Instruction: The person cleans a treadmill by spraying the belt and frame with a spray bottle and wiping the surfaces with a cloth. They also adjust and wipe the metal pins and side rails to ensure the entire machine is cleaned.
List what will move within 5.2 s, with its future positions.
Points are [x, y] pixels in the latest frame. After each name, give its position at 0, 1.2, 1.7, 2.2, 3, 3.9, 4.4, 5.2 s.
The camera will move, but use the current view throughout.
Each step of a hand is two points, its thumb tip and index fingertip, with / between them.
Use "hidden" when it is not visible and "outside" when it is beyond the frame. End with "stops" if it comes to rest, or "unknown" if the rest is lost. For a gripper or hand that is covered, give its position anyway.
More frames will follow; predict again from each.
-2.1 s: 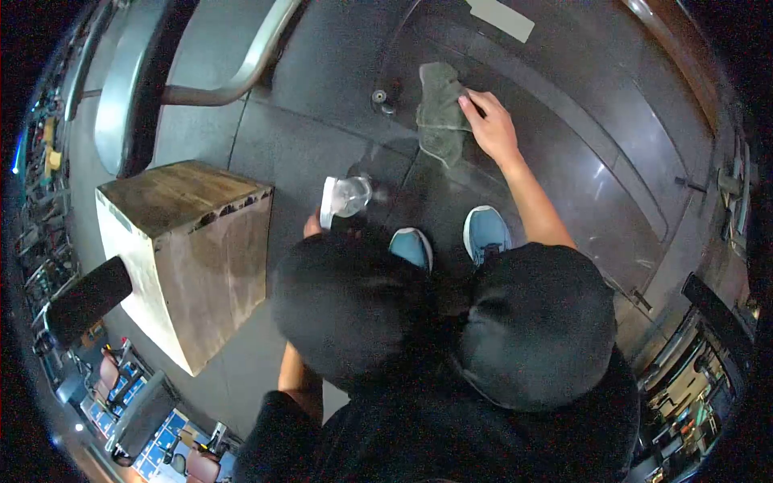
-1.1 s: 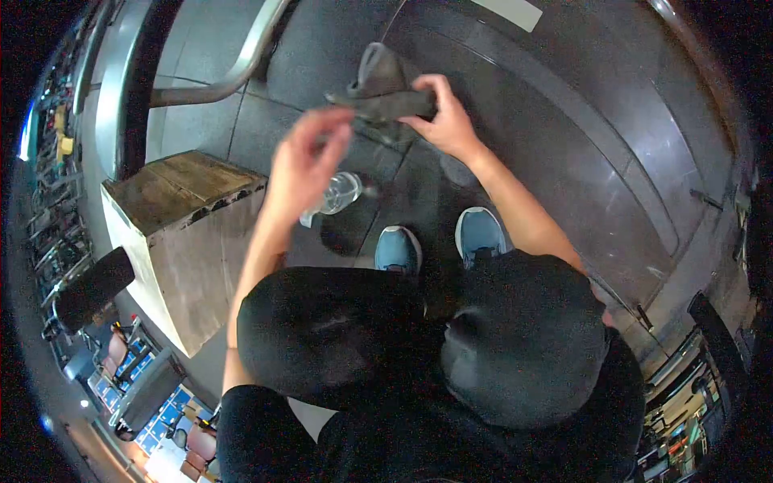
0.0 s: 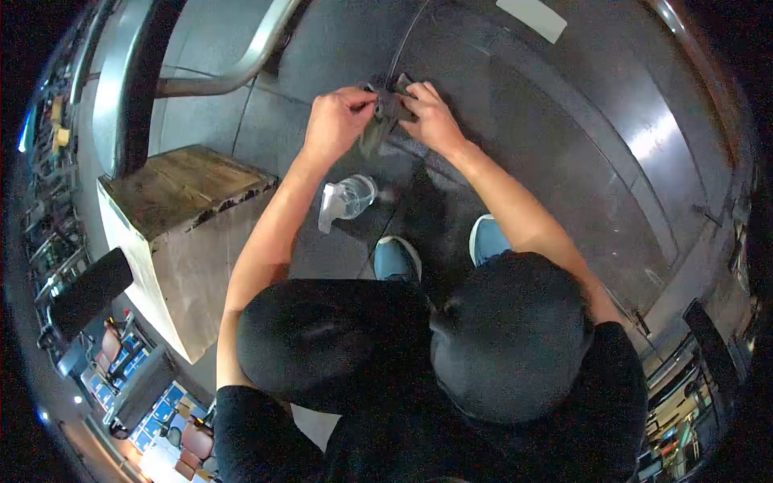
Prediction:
gray-green cleaning cloth: [385, 111] [389, 122] [386, 108] [379, 115] [389, 119] [446, 105] [441, 25] [441, 25]
left hand: [373, 104]/[376, 92] [375, 110]/[372, 100] [380, 107]/[374, 97] [372, 102]/[371, 94] [374, 102]/[374, 93] [393, 105]/[381, 95] stops
right hand: [403, 122]/[398, 98] [415, 118]/[395, 105] [395, 128]/[397, 107] [403, 120]/[398, 99] [411, 110]/[395, 96] [444, 127]/[446, 108] [429, 34]/[428, 29] [429, 33]/[429, 28]

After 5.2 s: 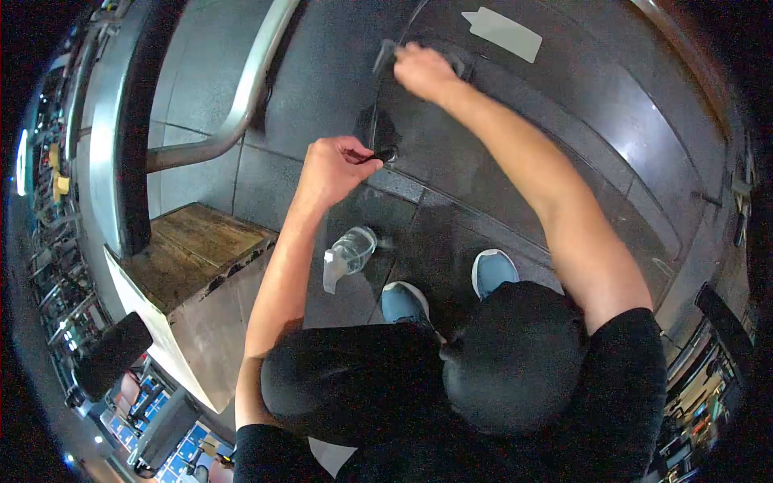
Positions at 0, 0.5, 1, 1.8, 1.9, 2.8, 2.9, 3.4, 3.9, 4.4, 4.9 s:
gray-green cleaning cloth: [418, 63] [416, 56] [488, 101] [431, 76] [415, 72] [427, 163] [425, 159] [534, 227] [553, 176] [530, 137] [647, 246]
left hand: [378, 165]/[368, 160] [378, 162]/[369, 154] [373, 163]/[364, 157] [376, 162]/[366, 155] [376, 163]/[366, 156] [377, 164]/[366, 157] [376, 165]/[364, 157] [377, 160]/[365, 153] [375, 159]/[367, 152] [370, 162]/[360, 156] [364, 154]/[354, 150]
right hand: [407, 73]/[407, 68] [399, 70]/[403, 68] [488, 115]/[490, 104] [413, 89]/[412, 82] [395, 87]/[395, 81] [399, 181]/[403, 174] [390, 182]/[398, 176] [530, 250]/[535, 231] [535, 189]/[545, 163] [516, 155]/[516, 128] [638, 249]/[648, 234]

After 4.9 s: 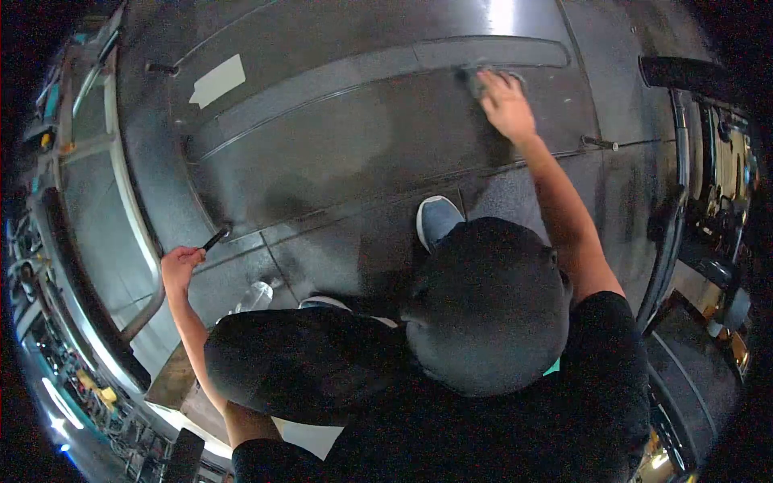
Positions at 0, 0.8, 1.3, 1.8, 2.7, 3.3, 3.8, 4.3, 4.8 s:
gray-green cleaning cloth: [493, 83] [340, 109] [217, 164] [356, 103] [577, 89] [412, 98] [396, 104] [576, 98] [375, 134]
right hand: [486, 96]/[482, 73] [326, 126]/[326, 102] [222, 184]/[208, 171] [354, 122]/[343, 103] [567, 86]/[575, 76] [385, 117]/[391, 93] [396, 127]/[376, 108] [567, 101]/[572, 84] [368, 160]/[351, 142]

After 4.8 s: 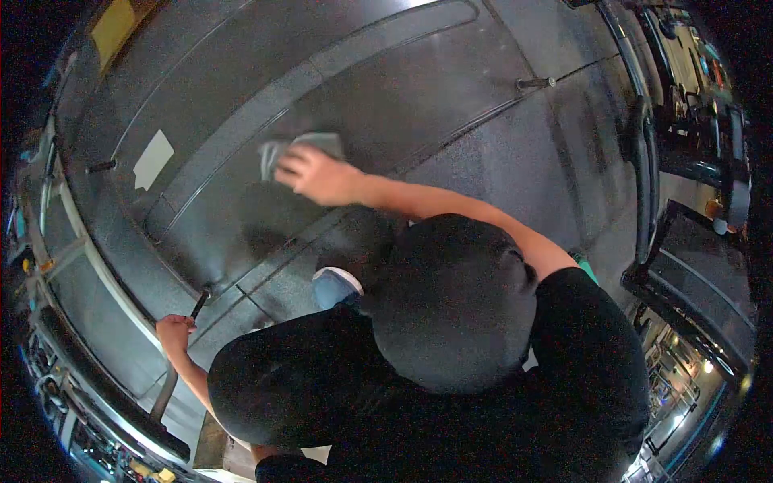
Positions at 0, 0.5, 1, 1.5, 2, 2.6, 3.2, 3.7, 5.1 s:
gray-green cleaning cloth: [300, 157] [466, 43] [467, 50] [310, 171] [462, 111] [418, 135] [479, 106] [445, 105] [412, 67]
left hand: [185, 321]/[185, 323] [184, 322]/[186, 328] [183, 319]/[178, 321] [314, 228]/[308, 216] [310, 227]/[305, 223] stops
right hand: [302, 185]/[280, 174] [463, 55]/[454, 37] [456, 58]/[458, 41] [317, 199]/[299, 188] [469, 134]/[454, 116] [413, 166]/[401, 150] [486, 125]/[472, 108] [439, 129]/[431, 108] [398, 83]/[392, 63]

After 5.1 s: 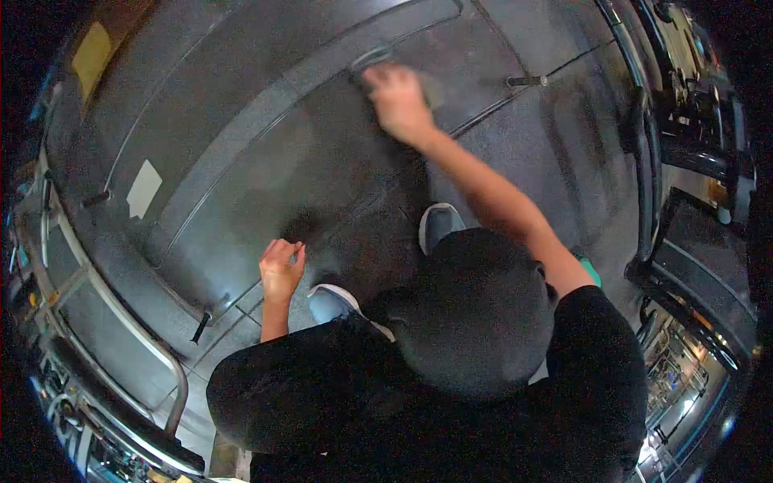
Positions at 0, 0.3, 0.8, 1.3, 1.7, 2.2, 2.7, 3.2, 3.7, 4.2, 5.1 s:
gray-green cleaning cloth: [391, 78] [283, 196] [462, 43] [403, 81] [288, 207] [483, 37] [471, 56] [314, 158] [333, 163] [296, 183] [283, 204]
left hand: [302, 249]/[300, 247] [300, 249]/[297, 247] [302, 248]/[299, 246] [302, 248]/[298, 246] [300, 252]/[295, 249] [302, 249]/[299, 247] [302, 249]/[298, 247] [302, 249]/[297, 246] [288, 219]/[287, 197] [263, 197]/[266, 203] [281, 231]/[271, 222]
right hand: [378, 96]/[370, 76] [293, 224]/[264, 218] [456, 53]/[453, 36] [391, 103]/[384, 81] [304, 231]/[276, 231] [466, 37]/[469, 22] [468, 70]/[460, 51] [318, 191]/[293, 176] [362, 124]/[333, 129] [324, 163]/[330, 128] [310, 189]/[311, 152]

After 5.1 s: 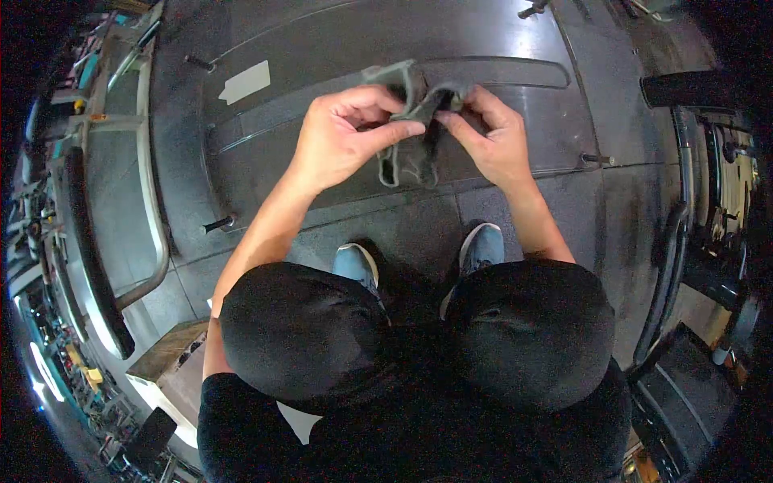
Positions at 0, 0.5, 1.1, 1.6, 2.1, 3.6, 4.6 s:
gray-green cleaning cloth: [413, 118] [403, 107] [418, 109] [419, 155] [422, 117] [403, 132] [417, 128]
left hand: [404, 133]/[401, 121] [279, 75]/[273, 90] [293, 175]/[291, 144] [336, 224]/[342, 212] [345, 95]/[334, 83] [347, 213]/[347, 199] [338, 212]/[347, 203]
right hand: [437, 122]/[449, 101] [518, 76]/[519, 67] [539, 148]/[548, 109] [504, 214]/[506, 205] [499, 91]/[509, 84] [384, 168]/[366, 140] [378, 152]/[385, 116]

